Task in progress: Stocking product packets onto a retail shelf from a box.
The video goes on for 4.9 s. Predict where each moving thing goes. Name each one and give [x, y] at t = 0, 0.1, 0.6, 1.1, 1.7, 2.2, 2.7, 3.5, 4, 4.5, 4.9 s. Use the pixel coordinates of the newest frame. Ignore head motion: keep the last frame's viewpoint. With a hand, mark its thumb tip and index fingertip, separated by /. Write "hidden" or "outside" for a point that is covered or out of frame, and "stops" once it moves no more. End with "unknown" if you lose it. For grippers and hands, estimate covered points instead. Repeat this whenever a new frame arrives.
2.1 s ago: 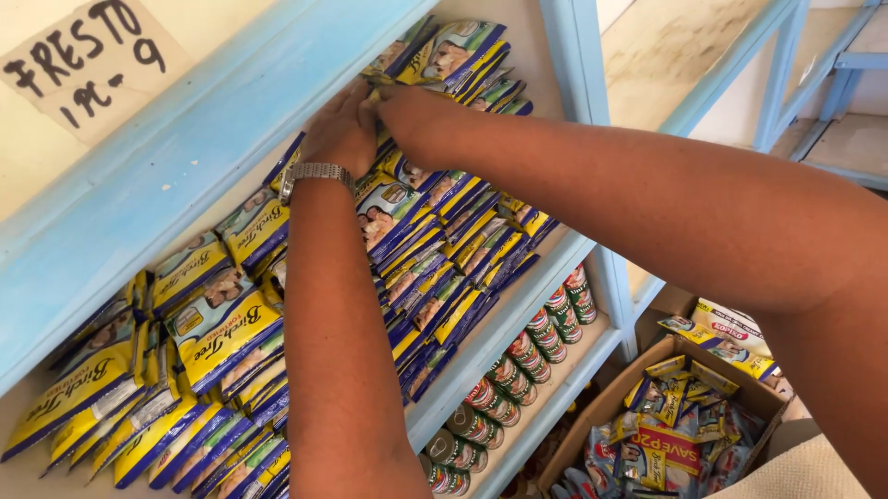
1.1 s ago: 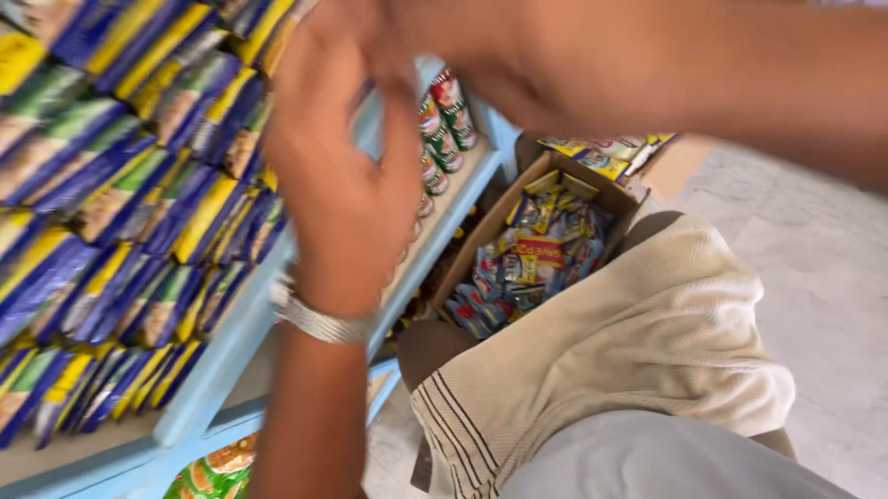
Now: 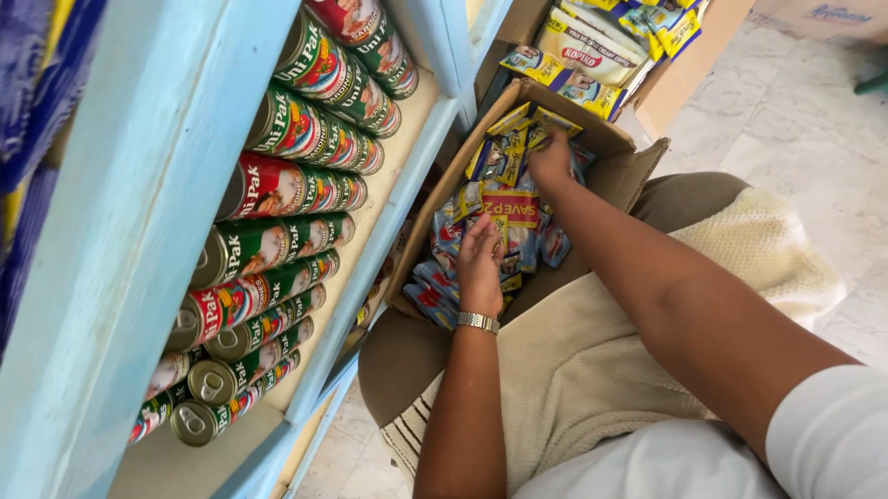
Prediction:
yellow and blue Birch Tree twin packet: [556, 122] [556, 121] [562, 129] [480, 198] [485, 260] [493, 377] [510, 449] [553, 443] [559, 409] [586, 400] [574, 361]
left hand: [493, 231]/[489, 216] [495, 229]/[488, 213] [491, 227]/[485, 211] [483, 227]/[476, 222] [464, 252]/[483, 242] [433, 337]/[468, 305] [417, 395]/[424, 359] [480, 359]/[506, 332] [505, 354]/[534, 341] [514, 360]/[531, 344] [538, 360]/[534, 339]
right hand: [535, 153]/[547, 127] [539, 151]/[547, 123] [523, 125]/[530, 120] [496, 203]/[491, 196] [526, 235]/[543, 192] [546, 324]/[524, 285] [577, 362]/[557, 338] [584, 385]/[549, 338] [574, 355]/[562, 335] [592, 340]/[595, 334] [592, 322]/[601, 309]

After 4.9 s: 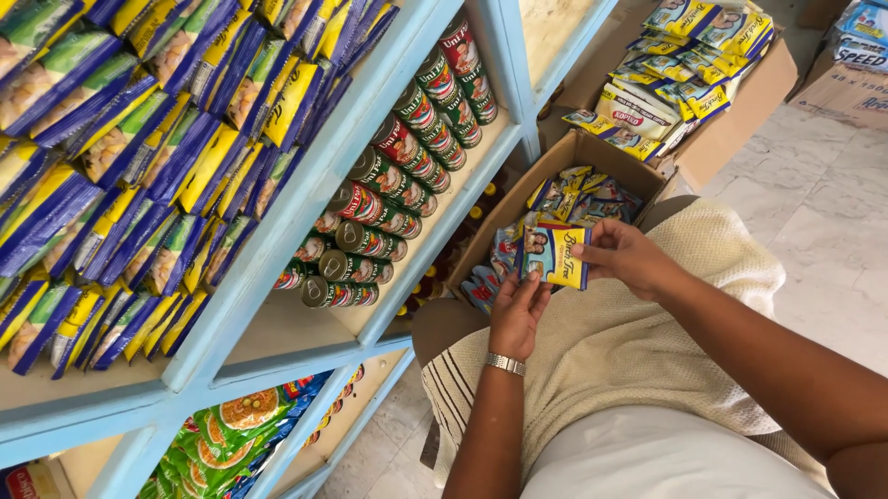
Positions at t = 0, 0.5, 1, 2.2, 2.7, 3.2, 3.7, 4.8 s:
yellow and blue Birch Tree twin packet: [554, 256] [555, 271] [545, 267] [434, 150] outside outside outside hidden
left hand: [534, 277]/[535, 268] [549, 289]/[531, 276] [532, 295]/[512, 278] [406, 220]/[368, 154] outside outside outside [402, 168]/[390, 119]
right hand: [577, 248]/[587, 243] [591, 249]/[592, 248] [592, 254]/[583, 254] [523, 170]/[500, 143] outside outside outside unknown

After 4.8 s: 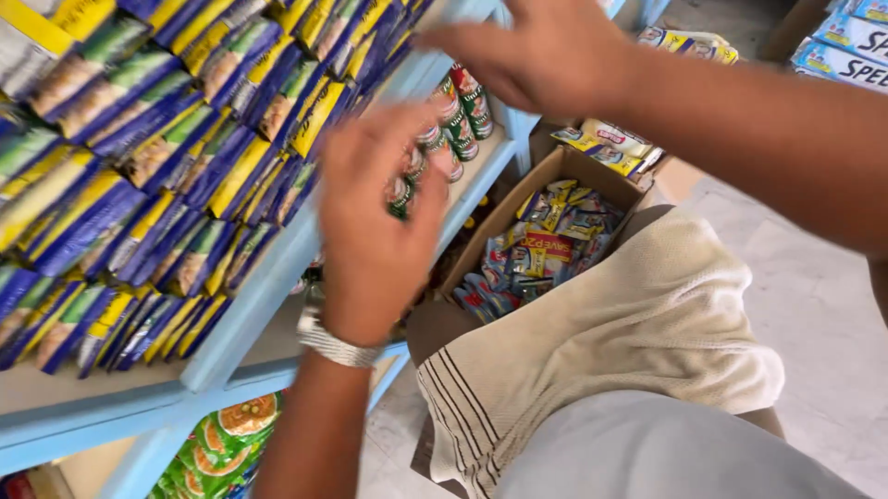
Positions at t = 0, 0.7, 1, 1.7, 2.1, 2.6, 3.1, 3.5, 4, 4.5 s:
yellow and blue Birch Tree twin packet: hidden hidden hidden hidden hidden [525, 231] [524, 214] [519, 236] [546, 262] [556, 263]
left hand: [434, 160]/[426, 112] [507, 215]/[503, 203] [504, 205]/[502, 199] [511, 193]/[508, 186] [515, 201]/[512, 196] [509, 222]/[518, 236] [510, 236]/[499, 226] [514, 263]/[484, 245] [530, 274]/[511, 244] [571, 277]/[534, 249]

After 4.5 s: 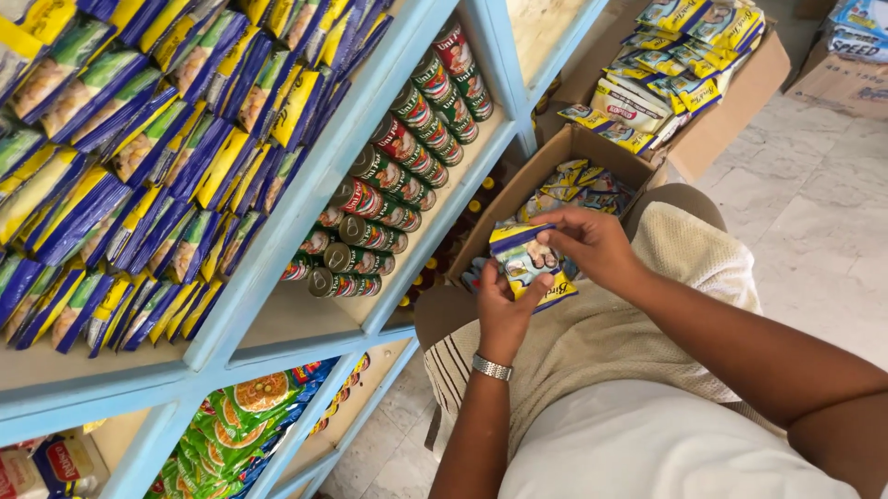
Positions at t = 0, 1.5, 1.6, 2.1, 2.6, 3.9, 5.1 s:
yellow and blue Birch Tree twin packet: [531, 263] [523, 244] [526, 245] [541, 269] [532, 257] [514, 252] [510, 275]
left hand: [544, 276]/[511, 250] [509, 271]/[485, 245] [511, 274]/[487, 247] [533, 288]/[523, 276] [509, 272]/[513, 267] [496, 272]/[487, 259] [489, 273]/[497, 275]
right hand: [546, 235]/[537, 223] [538, 239]/[528, 205] [537, 233]/[527, 206] [545, 241]/[528, 232] [540, 217]/[535, 209] [532, 254]/[520, 243] [521, 275]/[515, 231]

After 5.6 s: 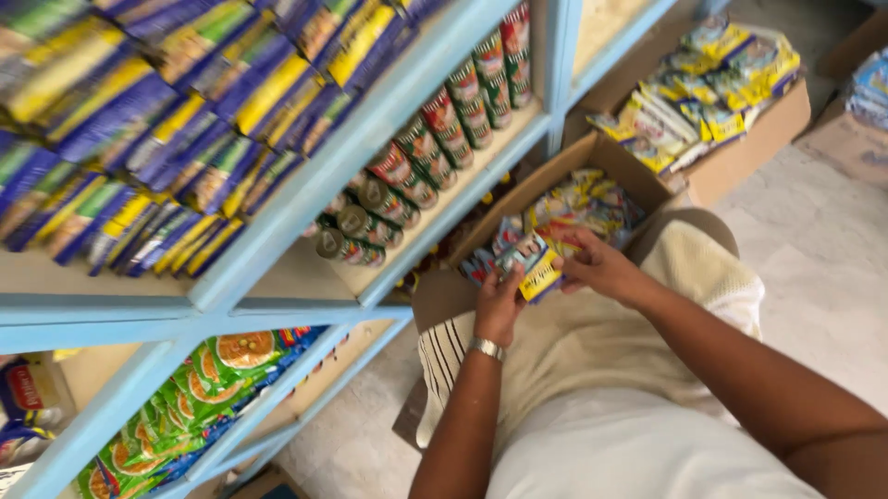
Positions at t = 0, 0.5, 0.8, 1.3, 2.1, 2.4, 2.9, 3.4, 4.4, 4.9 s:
yellow and blue Birch Tree twin packet: [531, 266] [536, 259] [529, 230] [467, 96] outside outside outside outside hidden hidden
left hand: [517, 268]/[520, 263] [529, 274]/[496, 252] [513, 260]/[475, 226] [433, 152]/[404, 95] outside outside outside outside outside [490, 143]/[452, 63]
right hand: [558, 261]/[553, 241] [574, 258]/[566, 244] [581, 232]/[570, 217] [556, 119]/[535, 88] outside outside outside outside outside [501, 138]/[457, 54]

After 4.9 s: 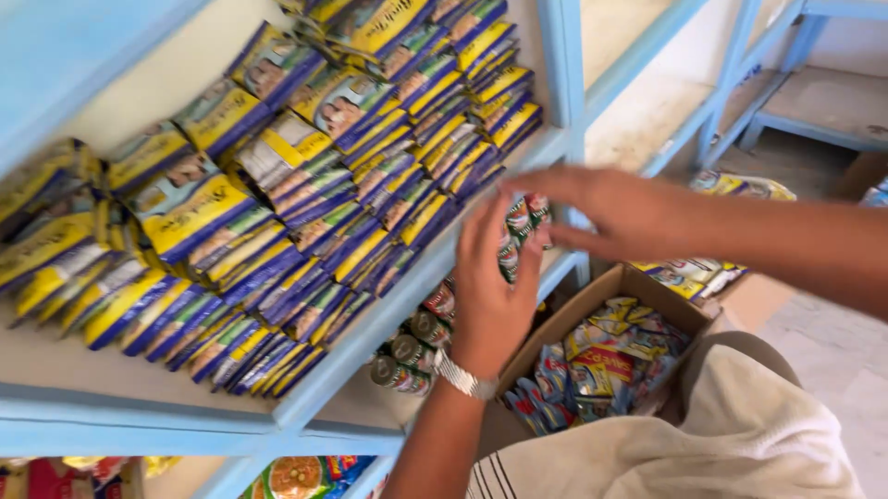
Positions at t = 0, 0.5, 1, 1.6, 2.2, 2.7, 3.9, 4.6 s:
yellow and blue Birch Tree packet: hidden hidden hidden hidden hidden hidden [561, 268] [548, 297]
left hand: [535, 236]/[502, 184] [564, 318]/[546, 293] [538, 313]/[533, 300] [524, 299]/[518, 288] [523, 290]/[516, 279] [523, 285]/[516, 276] [532, 299]/[527, 292] [520, 304]/[528, 299]
right hand: [542, 232]/[503, 178] [561, 293]/[547, 279] [566, 283]/[561, 275] [561, 340]/[537, 329] [553, 341]/[545, 334] [562, 289]/[546, 269] [574, 281]/[566, 271] [569, 319]/[555, 299]

